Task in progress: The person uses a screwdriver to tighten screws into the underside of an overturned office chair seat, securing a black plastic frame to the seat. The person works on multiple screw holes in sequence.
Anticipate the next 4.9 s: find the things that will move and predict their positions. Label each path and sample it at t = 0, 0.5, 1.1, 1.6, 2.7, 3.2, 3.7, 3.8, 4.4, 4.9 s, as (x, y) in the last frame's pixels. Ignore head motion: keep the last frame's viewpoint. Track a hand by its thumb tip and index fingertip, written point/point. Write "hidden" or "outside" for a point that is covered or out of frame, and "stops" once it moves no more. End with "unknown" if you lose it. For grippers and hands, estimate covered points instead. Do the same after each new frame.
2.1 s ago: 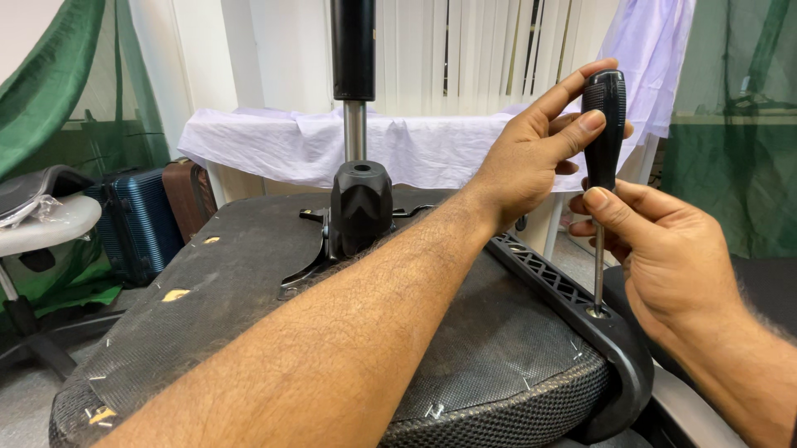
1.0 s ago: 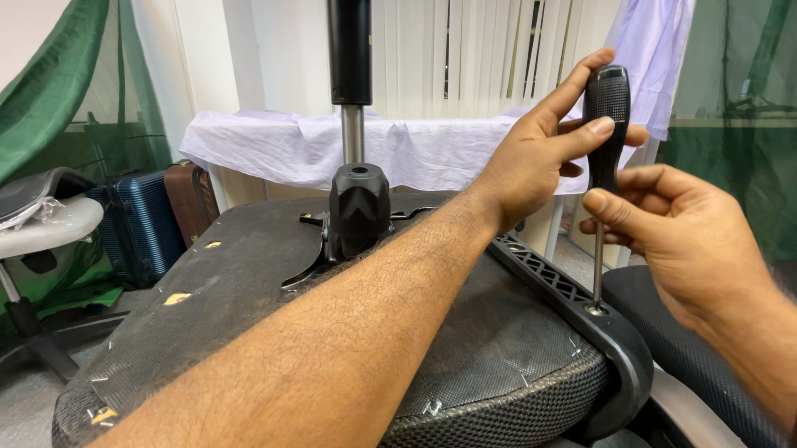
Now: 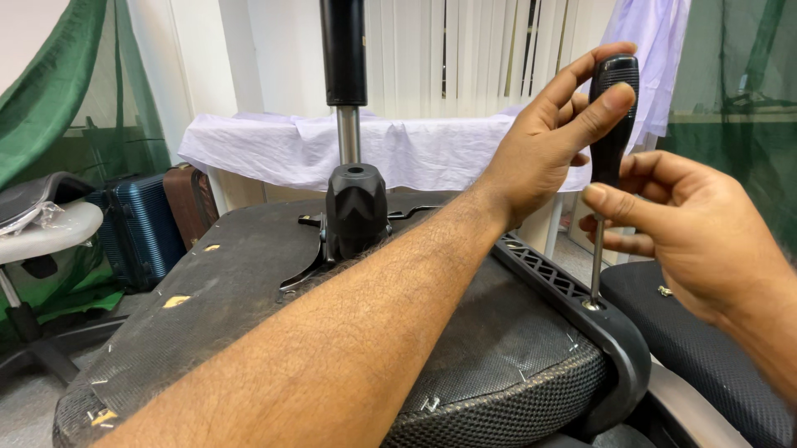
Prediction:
black-handled screwdriver: (608, 159) (598, 166) (602, 158) (608, 167) (614, 160) (604, 159) (590, 163) (588, 163) (596, 169) (613, 161)
left hand: (616, 100)/(617, 56) (601, 109)/(607, 51) (605, 98)/(602, 50) (604, 126)/(615, 60) (622, 127)/(615, 61) (623, 119)/(600, 43) (608, 117)/(601, 54) (605, 114)/(595, 58) (614, 130)/(601, 65) (628, 113)/(624, 55)
right hand: (597, 191)/(596, 182) (599, 189)/(577, 186) (622, 173)/(582, 170) (607, 204)/(609, 184) (599, 192)/(597, 182) (610, 184)/(582, 181) (609, 173)/(571, 174) (608, 181)/(568, 178) (586, 204)/(585, 191) (619, 186)/(587, 185)

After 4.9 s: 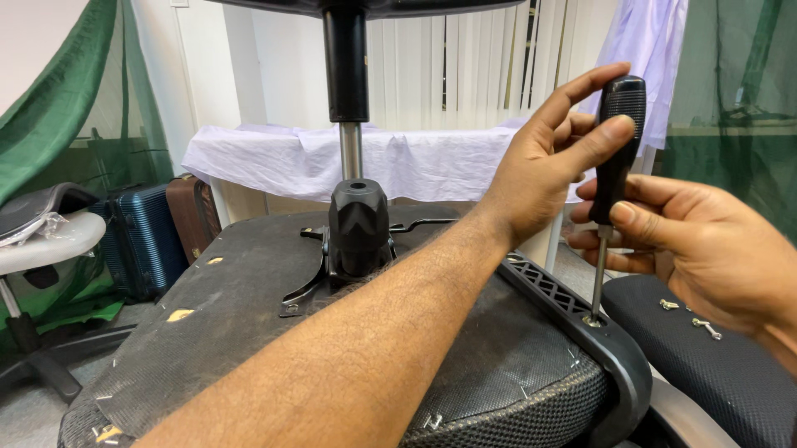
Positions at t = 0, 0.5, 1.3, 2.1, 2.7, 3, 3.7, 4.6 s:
left hand: (625, 131)/(619, 74) (608, 130)/(616, 76) (615, 140)/(616, 89) (628, 128)/(626, 77) (627, 123)/(627, 73) (631, 121)/(618, 73) (620, 119)/(617, 70) (614, 116)/(624, 69)
right hand: (618, 201)/(586, 200) (593, 221)/(605, 205) (601, 217)/(600, 201) (614, 210)/(588, 203) (629, 181)/(581, 191) (609, 201)/(582, 198) (613, 195)/(576, 197) (624, 194)/(582, 196)

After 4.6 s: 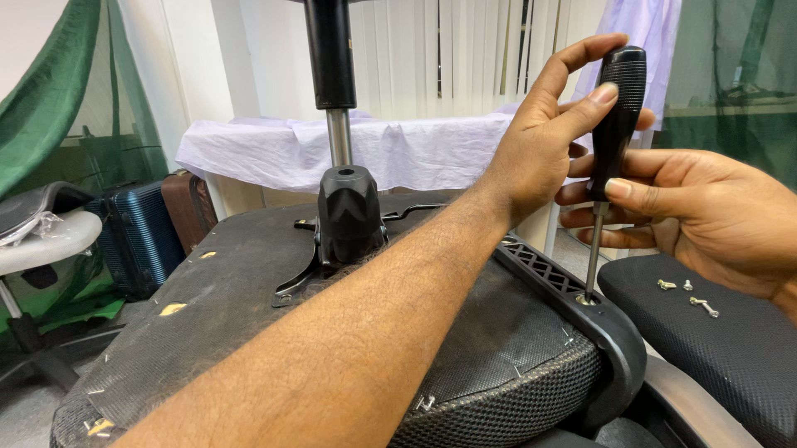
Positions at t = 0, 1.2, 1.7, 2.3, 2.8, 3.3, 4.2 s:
black-handled screwdriver: (609, 152) (500, 136) (499, 218) (500, 232) (500, 235) (484, 206) (482, 215)
silver screw: (711, 310) (711, 310) (672, 285) (647, 269) hidden hidden hidden
left hand: (605, 97)/(615, 47) (498, 94)/(506, 95) (519, 239)/(500, 226) (513, 258)/(495, 229) (516, 263)/(497, 227) (502, 239)/(482, 207) (490, 247)/(480, 214)
right hand: (617, 177)/(575, 180) (680, 174)/(663, 175) (710, 320)/(701, 313) (660, 266)/(648, 273) (567, 254)/(549, 263) (554, 236)/(531, 265) (557, 246)/(544, 272)

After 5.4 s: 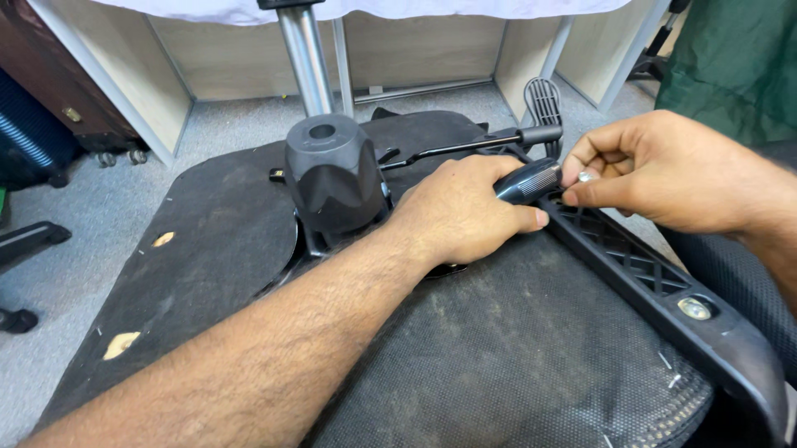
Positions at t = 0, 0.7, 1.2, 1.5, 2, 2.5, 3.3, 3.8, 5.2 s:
black-handled screwdriver: (521, 187) (512, 176) (526, 175) (516, 164) (532, 177) (528, 174) (517, 166) (531, 155) (493, 201)
silver screw: (583, 178) (568, 180) (611, 186) (605, 190) (575, 176) hidden hidden (565, 198) hidden
left hand: (548, 223)/(534, 193) (535, 207)/(522, 177) (547, 205)/(535, 180) (536, 188)/(523, 167) (547, 203)/(538, 180) (539, 201)/(530, 179) (522, 197)/(502, 163) (547, 173)/(532, 173) (527, 128)/(532, 159)
right hand: (564, 200)/(563, 193) (579, 180)/(573, 168) (625, 171)/(610, 166) (617, 171)/(611, 159) (584, 167)/(582, 150) (577, 189)/(577, 179) (561, 196)/(563, 208) (570, 188)/(573, 195) (577, 178)/(554, 187)

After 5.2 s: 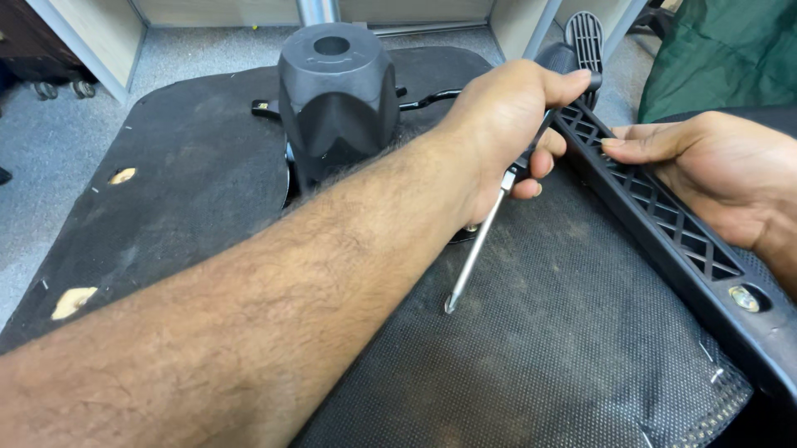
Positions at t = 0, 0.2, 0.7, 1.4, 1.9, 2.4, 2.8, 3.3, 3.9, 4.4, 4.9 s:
black-handled screwdriver: (521, 159) (517, 149) (544, 70) (513, 136) (599, 28) (605, 51) (620, 22) outside outside outside outside
silver screw: hidden hidden hidden hidden (593, 156) (593, 156) (595, 158) (601, 163) (603, 170) (611, 178) (628, 197)
left hand: (579, 73)/(572, 113) (563, 57)/(565, 93) (571, 91)/(539, 103) (585, 27)/(573, 78) outside outside outside outside outside outside outside
right hand: (611, 140)/(580, 148) (614, 138)/(582, 151) (597, 140)/(571, 144) (602, 141)/(585, 119) (662, 72)/(597, 79) (618, 113)/(589, 105) (610, 115)/(591, 97) (595, 124)/(587, 125) (609, 57)/(588, 42) (612, 77)/(621, 45) outside

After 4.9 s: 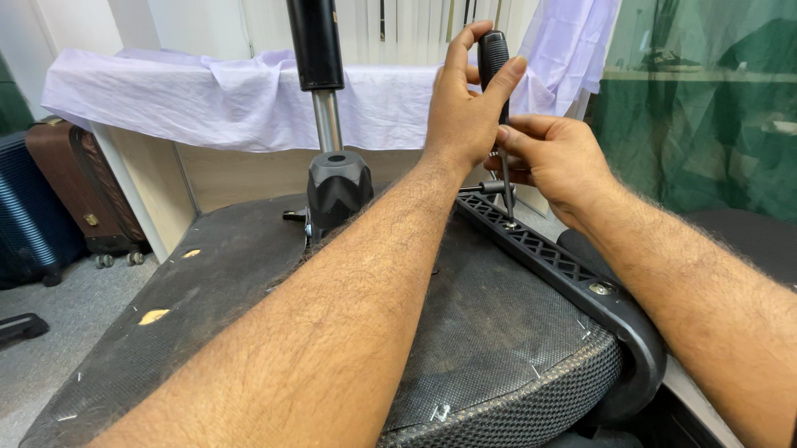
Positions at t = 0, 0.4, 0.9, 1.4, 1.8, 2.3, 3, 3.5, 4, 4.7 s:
black-handled screwdriver: (501, 115) (508, 111) (520, 110) (508, 112) (504, 113) (507, 117) (526, 109) stops
silver screw: (511, 225) (513, 226) (514, 228) (515, 227) (516, 228) (520, 230) (549, 238) (543, 239) stops
left hand: (517, 65)/(488, 22) (509, 72)/(497, 21) (525, 82)/(491, 14) (523, 76)/(490, 25) (515, 69)/(488, 22) (530, 98)/(481, 28) (543, 65)/(503, 16) (558, 58)/(523, 8) (548, 58)/(520, 7) (557, 80)/(516, 14)
right hand: (506, 130)/(491, 131) (518, 119)/(500, 119) (516, 128)/(521, 128) (507, 129)/(502, 122) (517, 125)/(492, 126) (517, 127)/(496, 130) (544, 123)/(517, 132) (543, 124)/(509, 132) (541, 126)/(508, 128) (530, 138)/(520, 127)

